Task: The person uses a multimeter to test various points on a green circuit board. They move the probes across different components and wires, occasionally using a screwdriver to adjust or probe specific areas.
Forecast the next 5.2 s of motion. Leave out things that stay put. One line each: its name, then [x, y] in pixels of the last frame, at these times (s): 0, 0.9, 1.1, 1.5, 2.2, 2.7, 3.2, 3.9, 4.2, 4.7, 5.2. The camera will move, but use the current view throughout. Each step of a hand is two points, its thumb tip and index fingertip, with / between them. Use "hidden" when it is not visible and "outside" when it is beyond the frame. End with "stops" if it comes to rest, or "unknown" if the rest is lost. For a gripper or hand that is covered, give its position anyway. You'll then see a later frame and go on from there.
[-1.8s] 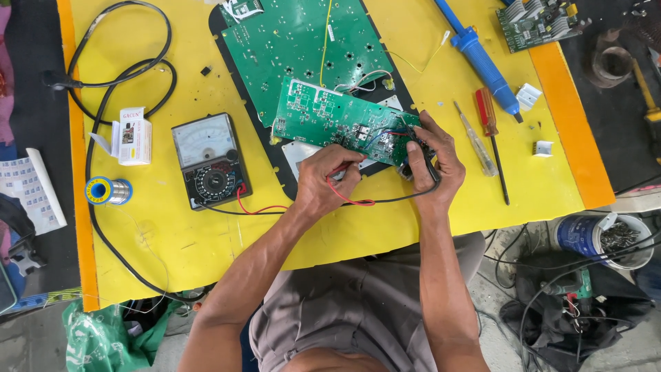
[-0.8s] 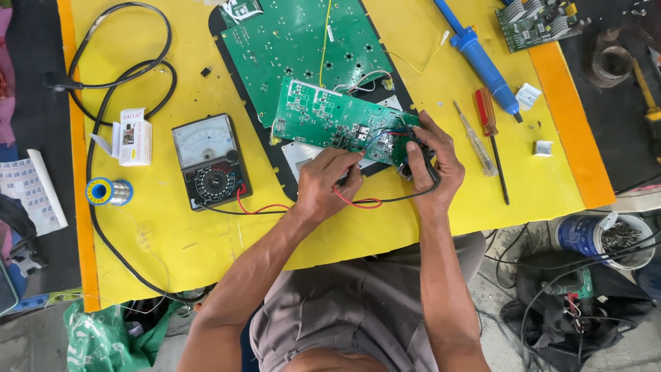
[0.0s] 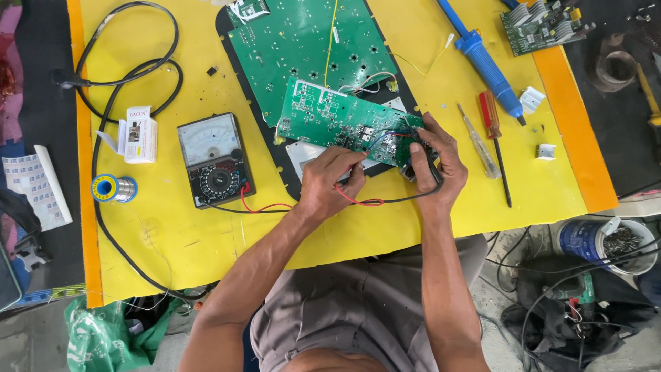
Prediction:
left hand: [358, 163]/[365, 160] [359, 162]/[366, 158] [359, 161]/[367, 158] [360, 161]/[367, 156] [363, 161]/[371, 153] [361, 160]/[369, 152] [358, 156]/[367, 146] stops

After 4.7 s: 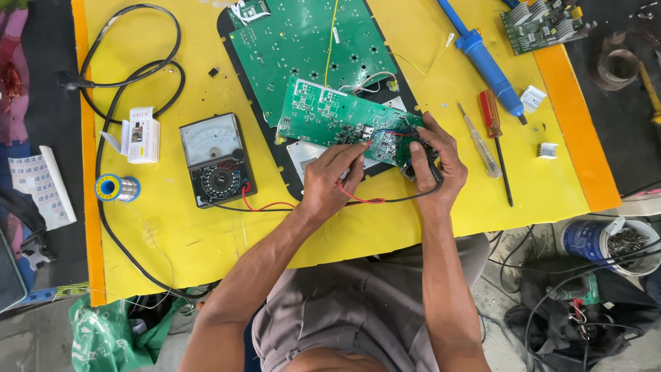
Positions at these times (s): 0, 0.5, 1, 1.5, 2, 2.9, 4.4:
red multimeter probe: [352, 162] [352, 163] [353, 162] [350, 163] [351, 163] [355, 142] [368, 139]
black multimeter probe: [433, 167] [435, 167] [427, 162] [425, 161] [425, 162] [413, 165] [413, 169]
left hand: [360, 157]/[367, 147] [360, 155]/[368, 144] [360, 155]/[368, 146] [360, 156]/[366, 146] [360, 156]/[365, 146] [367, 140]/[373, 125] [376, 134]/[386, 122]
right hand: [411, 143]/[417, 132] [415, 143]/[420, 132] [408, 144]/[412, 132] [404, 142]/[409, 129] [405, 143]/[410, 130] [395, 157]/[394, 146] [392, 156]/[394, 146]

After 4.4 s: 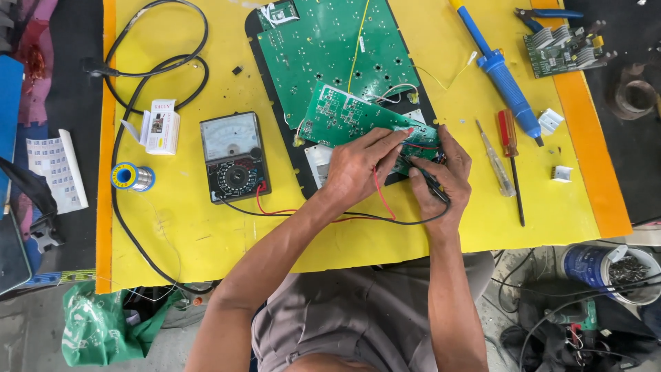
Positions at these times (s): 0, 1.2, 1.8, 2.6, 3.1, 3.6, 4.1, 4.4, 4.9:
red multimeter probe: [390, 150] [390, 150] [389, 150] [390, 150] [390, 150] [391, 151] [344, 139] [350, 147] [349, 146]
black multimeter probe: [431, 183] [448, 176] [447, 175] [449, 177] [449, 176] [449, 176] [427, 187] [401, 181] [392, 174]
left hand: [398, 146]/[410, 135] [397, 147]/[408, 136] [396, 147]/[409, 136] [397, 147]/[408, 137] [397, 147]/[409, 136] [397, 148]/[409, 137] [356, 142]/[364, 129] [357, 150]/[366, 138] [356, 147]/[365, 136]
right hand: [411, 169]/[413, 158] [433, 157]/[438, 146] [432, 157]/[438, 146] [434, 158]/[439, 146] [434, 158]/[439, 146] [434, 157]/[439, 145] [411, 170]/[419, 160] [389, 168]/[395, 157] [382, 160]/[387, 152]

